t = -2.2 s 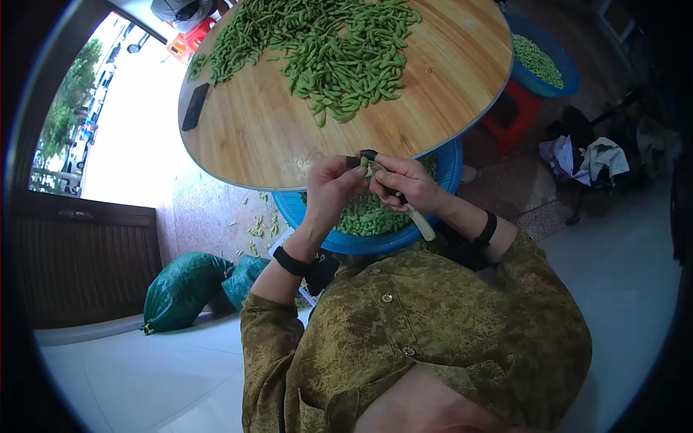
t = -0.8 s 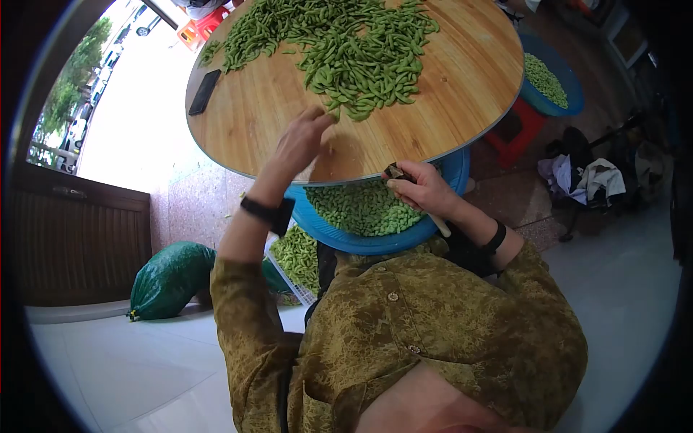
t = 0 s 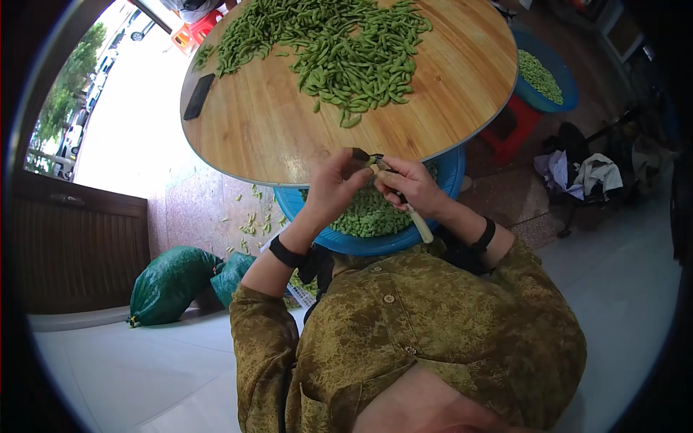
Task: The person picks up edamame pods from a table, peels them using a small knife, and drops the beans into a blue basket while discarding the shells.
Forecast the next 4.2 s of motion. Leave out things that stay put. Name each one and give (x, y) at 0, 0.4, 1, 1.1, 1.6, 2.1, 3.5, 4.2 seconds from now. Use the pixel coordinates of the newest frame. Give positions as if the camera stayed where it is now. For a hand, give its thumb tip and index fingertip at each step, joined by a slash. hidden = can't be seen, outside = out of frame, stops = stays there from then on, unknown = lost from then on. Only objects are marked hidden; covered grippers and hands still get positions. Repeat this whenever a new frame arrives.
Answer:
small knife with cream handle: (412, 212) (412, 214) (416, 211) (419, 210) (429, 203) (424, 212) (420, 204) (429, 210)
green edamame pod: (371, 161) (370, 168) (371, 168) (373, 170) (351, 178) hidden hidden hidden
green edamame pod: (352, 122) (352, 122) (352, 122) (352, 122) (352, 122) (352, 122) (378, 153) (380, 165)
left hand: (365, 168)/(363, 162) (363, 170)/(368, 172) (364, 170)/(369, 166) (364, 169)/(371, 167) (347, 178)/(349, 181) (331, 151)/(330, 143) (371, 160)/(372, 154) (378, 175)/(368, 167)
right hand: (382, 175)/(379, 183) (383, 179)/(369, 178) (389, 176)/(378, 181) (391, 175)/(377, 179) (393, 173)/(385, 170) (387, 177)/(384, 181) (395, 166)/(376, 153) (398, 166)/(382, 166)

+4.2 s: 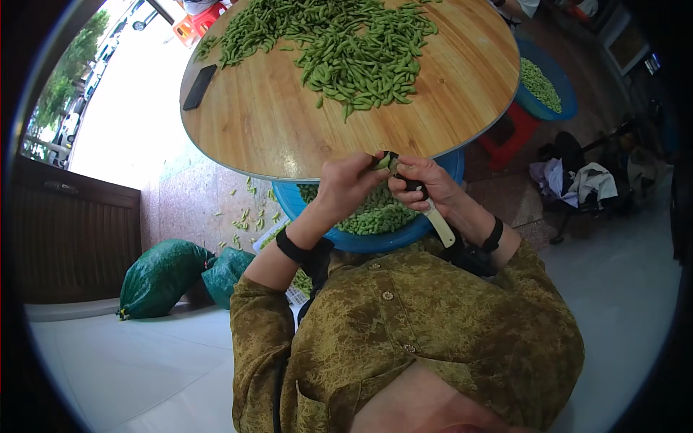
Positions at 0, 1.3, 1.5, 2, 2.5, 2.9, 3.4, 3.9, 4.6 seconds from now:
small knife with cream handle: (430, 209) (428, 216) (424, 212) (423, 215) (421, 218) (420, 220) (424, 218) (420, 204) (417, 209)
green edamame pod: (382, 162) (385, 160) (382, 165) (378, 172) (381, 171) (373, 184) hidden hidden hidden
green edamame pod: (319, 102) (319, 102) (319, 102) (319, 102) (319, 102) (319, 102) (319, 102) (346, 130) (374, 156)
left hand: (381, 172)/(372, 163) (382, 167)/(382, 163) (374, 157)/(384, 165) (377, 164)/(387, 164) (380, 175)/(389, 168) (366, 185)/(366, 172) (307, 118)/(315, 111) (344, 131)/(344, 135) (370, 159)/(372, 161)
right hand: (401, 165)/(386, 164) (405, 167)/(389, 162) (399, 176)/(387, 175) (391, 184)/(390, 178) (394, 181)/(382, 172) (387, 189)/(375, 189) (384, 189)/(391, 199) (393, 164)/(388, 173) (392, 166)/(372, 157)

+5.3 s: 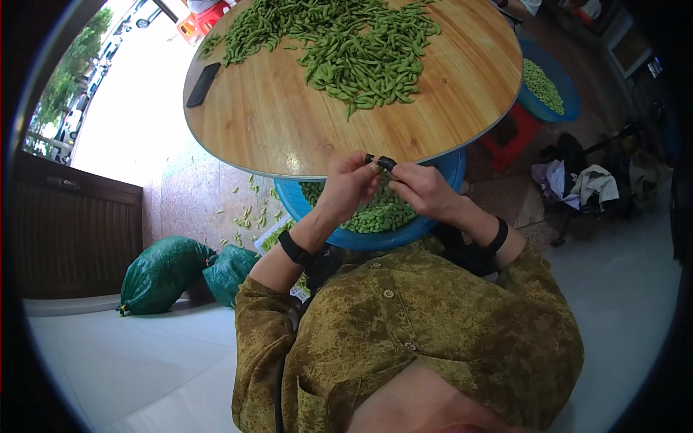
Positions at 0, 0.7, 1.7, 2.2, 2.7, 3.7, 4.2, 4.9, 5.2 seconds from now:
green edamame pod: (350, 111) (348, 107) (353, 143) (375, 154) (376, 159) hidden hidden hidden hidden
green edamame pod: hidden hidden (370, 124) (370, 124) (370, 124) (370, 124) (378, 133) (391, 147) (391, 148)
left hand: (377, 163)/(378, 167) (349, 111)/(342, 108) (347, 143)/(338, 137) (373, 160)/(375, 158) (371, 162)/(373, 161) (298, 218)/(297, 216) (368, 124)/(366, 118) (385, 147)/(384, 153) (383, 149)/(384, 150)
right hand: (393, 187)/(381, 161) (399, 175)/(393, 172) unknown

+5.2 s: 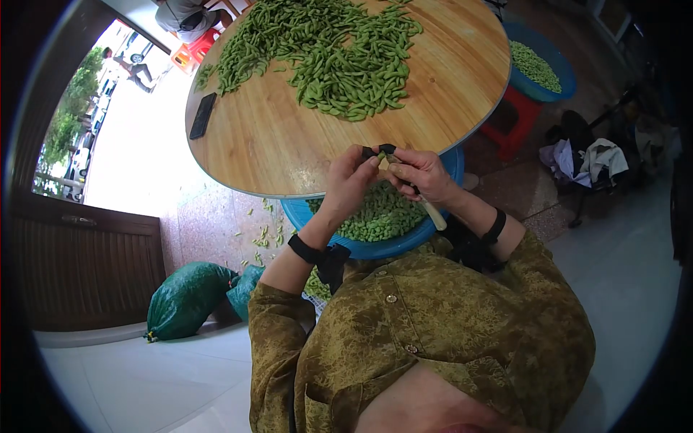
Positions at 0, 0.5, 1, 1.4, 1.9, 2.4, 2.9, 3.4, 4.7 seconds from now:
green edamame pod: (381, 158) (383, 169) (349, 208) hidden hidden hidden hidden hidden hidden
green edamame pod: hidden hidden hidden hidden hidden (376, 153) (377, 159) (380, 170) (384, 190)
left hand: (375, 159)/(377, 160) (376, 171)/(377, 173) (344, 212)/(343, 212) (325, 172)/(320, 170) (348, 120)/(342, 114) (372, 155)/(371, 156) (371, 163)/(372, 161) (375, 179)/(370, 166) (385, 195)/(386, 192)
right hand: (395, 166)/(378, 156) (393, 171)/(385, 166) (381, 173)/(381, 158) (372, 172)/(369, 162) (381, 189)/(386, 191) (390, 164)/(375, 158) (392, 171)/(376, 169) (394, 174)/(386, 176) (389, 201)/(387, 187)

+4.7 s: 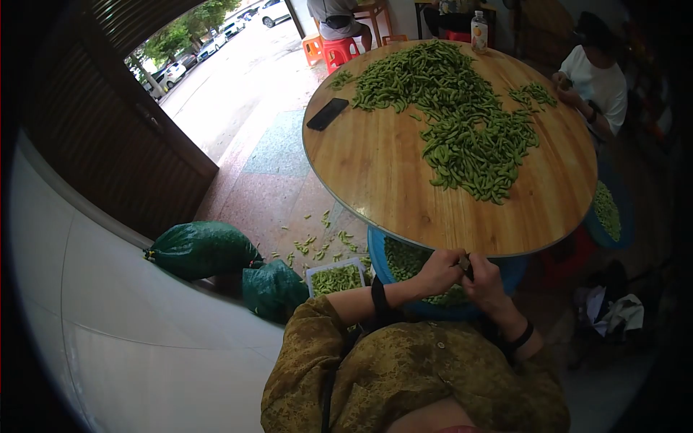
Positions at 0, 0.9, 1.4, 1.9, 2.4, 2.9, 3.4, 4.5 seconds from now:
small knife with cream handle: hidden hidden (489, 303) (477, 291) (479, 291) (483, 291) (487, 293) (493, 299)
green edamame pod: (437, 182) (437, 182) (439, 180) (461, 238) (460, 241) (463, 242) (463, 248) hidden
left hand: (463, 268)/(464, 265) (381, 248)/(378, 245) (436, 187)/(430, 183) (457, 239)/(457, 235) (455, 243)/(456, 243) (456, 245)/(456, 247) (457, 245)/(461, 245) (378, 256)/(375, 252)
right hand: (464, 274)/(470, 262) (459, 297)/(459, 286) (471, 271)/(470, 271) (470, 255)/(459, 241) (473, 255)/(464, 239) (476, 256)/(464, 246) (474, 262)/(464, 242) (470, 270)/(469, 265)

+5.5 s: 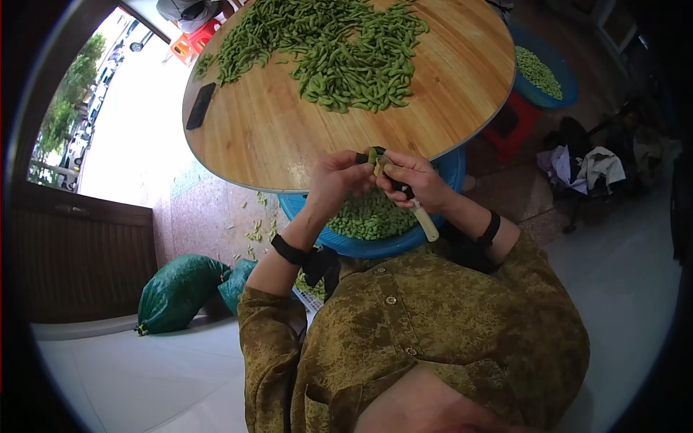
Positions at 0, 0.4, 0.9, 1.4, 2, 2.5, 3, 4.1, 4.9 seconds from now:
small knife with cream handle: (417, 208) (418, 210) (422, 217) (421, 204) (389, 181) (389, 187) (402, 198) (404, 211) (413, 218)
green edamame pod: (372, 157) (374, 158) (376, 162) (377, 165) (374, 172) (374, 179) hidden hidden hidden
green edamame pod: hidden hidden hidden hidden hidden hidden hidden (333, 131) (364, 166)
left hand: (368, 164)/(370, 165) (367, 164)/(368, 163) (370, 167)/(367, 169) (370, 171)/(377, 175) (372, 185)/(379, 188) (370, 191)/(376, 196) (297, 251)/(297, 246) (333, 145)/(332, 151) (358, 175)/(361, 168)
right hand: (389, 167)/(370, 164) (391, 165)/(371, 162) (393, 167)/(375, 165) (383, 174)/(385, 165) (384, 185)/(385, 170) (382, 190)/(388, 179) (400, 205)/(397, 189) (380, 174)/(371, 173) (383, 182)/(362, 172)

